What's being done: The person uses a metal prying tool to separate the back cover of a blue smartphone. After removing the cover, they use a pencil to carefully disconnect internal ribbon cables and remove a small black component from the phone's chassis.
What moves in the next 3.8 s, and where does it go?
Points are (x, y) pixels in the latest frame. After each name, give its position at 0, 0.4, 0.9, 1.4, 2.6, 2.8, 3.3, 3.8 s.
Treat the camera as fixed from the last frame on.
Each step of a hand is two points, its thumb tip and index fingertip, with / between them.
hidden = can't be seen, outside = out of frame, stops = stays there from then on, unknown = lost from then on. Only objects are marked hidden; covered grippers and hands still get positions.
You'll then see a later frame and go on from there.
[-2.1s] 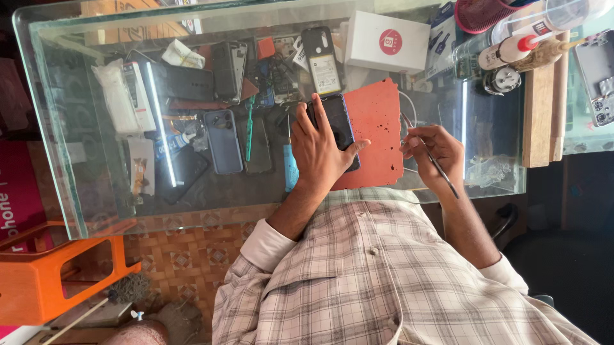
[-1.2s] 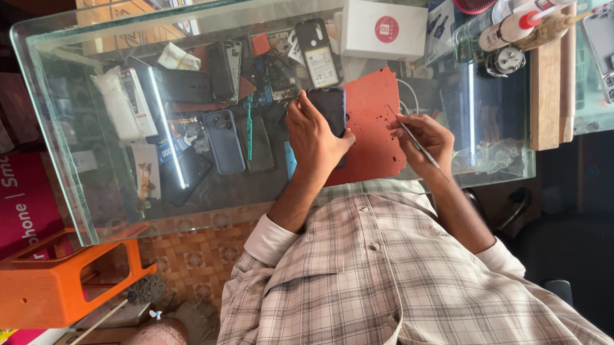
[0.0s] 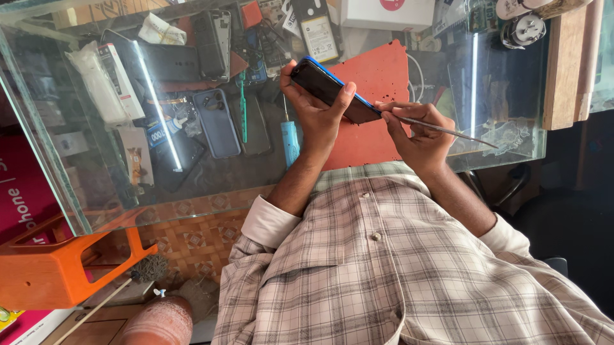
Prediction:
black smartphone body: (334, 92) (333, 90) (333, 92) (333, 90) (336, 98) (351, 107) (361, 111) (385, 123)
blue phone back cover: (337, 82) (336, 78) (337, 78) (338, 75) (341, 89) (355, 94) (364, 99) (386, 117)
metal prying tool: (438, 128) (410, 139) (413, 130) (417, 130) (439, 156) (437, 151) (419, 174) (505, 162)
left hand: (348, 87)/(296, 62) (350, 84)/(296, 63) (351, 85)/(297, 64) (352, 84)/(299, 62) (352, 95)/(303, 70) (381, 112)/(327, 83) (388, 122)/(342, 93) (400, 131)/(370, 87)
right hand: (390, 115)/(396, 112) (379, 108)/(384, 114) (383, 112)/(393, 113) (380, 108)/(391, 115) (389, 115)/(405, 122) (388, 110)/(405, 116) (384, 114)/(399, 127) (421, 125)/(434, 128)

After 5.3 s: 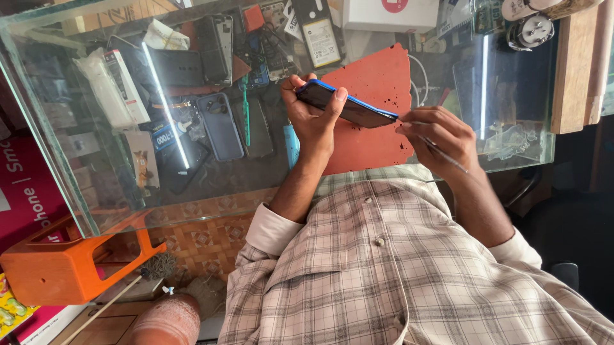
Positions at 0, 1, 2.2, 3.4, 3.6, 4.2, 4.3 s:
black smartphone body: (347, 106) (345, 107) (344, 105) (346, 104) (345, 104) (359, 111) (358, 112)
metal prying tool: (441, 152) (450, 140) (422, 119) (396, 158) (391, 160) (434, 99) (469, 115)
left hand: (341, 95)/(305, 80) (345, 93)/(309, 78) (367, 106)/(318, 72) (379, 116)/(333, 80) (377, 113)/(331, 81) (392, 119)/(341, 83) (389, 120)/(340, 85)
right hand: (407, 127)/(405, 129) (396, 120)/(404, 121) (385, 116)/(394, 113) (362, 111)/(377, 122) (359, 113)/(373, 121) (399, 99)/(410, 96) (411, 100)/(425, 99)

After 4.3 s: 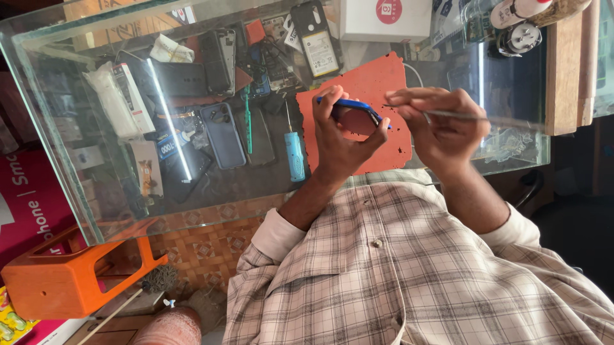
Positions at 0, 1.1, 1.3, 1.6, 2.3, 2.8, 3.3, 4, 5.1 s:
black smartphone body: (354, 116) (344, 115) (341, 118) (336, 118) (336, 121) (334, 120) (339, 123) (356, 137) (382, 128)
blue phone back cover: (358, 105) (350, 108) (347, 108) (353, 103) (380, 85) (384, 86) (440, 86) (455, 62) (455, 62)
metal prying tool: (460, 116) (438, 145) (396, 136) (395, 136) (434, 117) (443, 105) (480, 123) (388, 104) hidden
left hand: (385, 124)/(335, 91) (353, 112)/(318, 65) (342, 114)/(320, 65) (318, 109)/(324, 68) (296, 103)/(330, 69) (295, 98)/(330, 67) (294, 97)/(334, 65) (332, 98)/(369, 103) (411, 153)/(403, 93)
right hand: (404, 103)/(417, 101) (405, 109)/(396, 102) (365, 143)/(371, 116) (372, 132)/(372, 116) (409, 92)/(403, 81) (418, 90)/(404, 84) (477, 89)/(470, 83) (368, 97)/(369, 91) (411, 92)/(380, 93)

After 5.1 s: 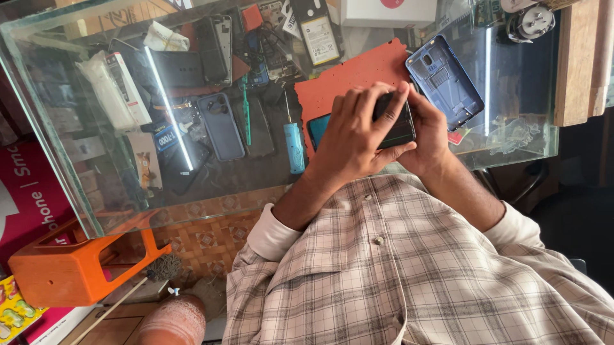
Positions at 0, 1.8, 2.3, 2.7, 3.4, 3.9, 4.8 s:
black smartphone body: (384, 123) (359, 121) (361, 123) (362, 121) (358, 112) (358, 108) (365, 100)
left hand: (414, 149)/(406, 86) (347, 151)/(308, 118) (352, 153)/(313, 106) (346, 144)/(327, 99) (339, 142)/(316, 95) (338, 135)/(318, 91) (349, 133)/(326, 90)
right hand: (414, 84)/(383, 86) outside (499, 36)/(496, 28) (516, 28)/(514, 25) (432, 102)/(444, 89) (452, 100)/(442, 89) (371, 122)/(393, 108)

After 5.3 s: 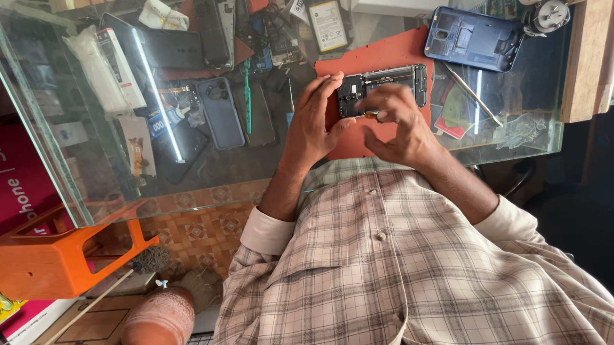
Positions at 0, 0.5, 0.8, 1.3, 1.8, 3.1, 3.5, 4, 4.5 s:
black smartphone body: (382, 84) (381, 85) (383, 85) (379, 87) (373, 94) stops
orange pencil-like screwdriver: (371, 113) (369, 109) (371, 107) (370, 108) (389, 91) (385, 72) (371, 85) (357, 96) (363, 88)
left hand: (359, 121)/(338, 78) (359, 122)/(337, 78) (358, 121)/(338, 77) (355, 120)/(338, 76) (367, 121)/(359, 106) (348, 106)/(344, 105) (336, 98)/(326, 88) stops
right hand: (369, 119)/(383, 107) (370, 117)/(380, 102) (368, 118)/(382, 100) (368, 117)/(380, 96) (383, 101)/(410, 69) (373, 87)/(403, 60) (363, 96)/(384, 70) (362, 103)/(366, 86) (360, 97)/(367, 74)

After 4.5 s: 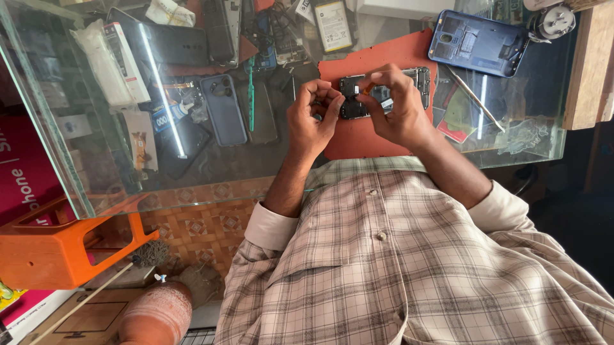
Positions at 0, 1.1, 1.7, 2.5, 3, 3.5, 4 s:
orange pencil-like screwdriver: (367, 88) (384, 78) (415, 59) (385, 67) (369, 71) stops
left hand: (340, 98)/(329, 85) (353, 111)/(350, 94) (345, 100)/(349, 93) (351, 105)/(350, 99) (350, 106)/(349, 99) (350, 103)/(349, 97) (342, 103)/(345, 95)
right hand: (364, 97)/(372, 74) (376, 90)/(404, 55) (404, 71)/(444, 42) (377, 78)/(405, 58) (368, 77)/(379, 60) (366, 79)/(379, 59) (362, 78)/(376, 54)

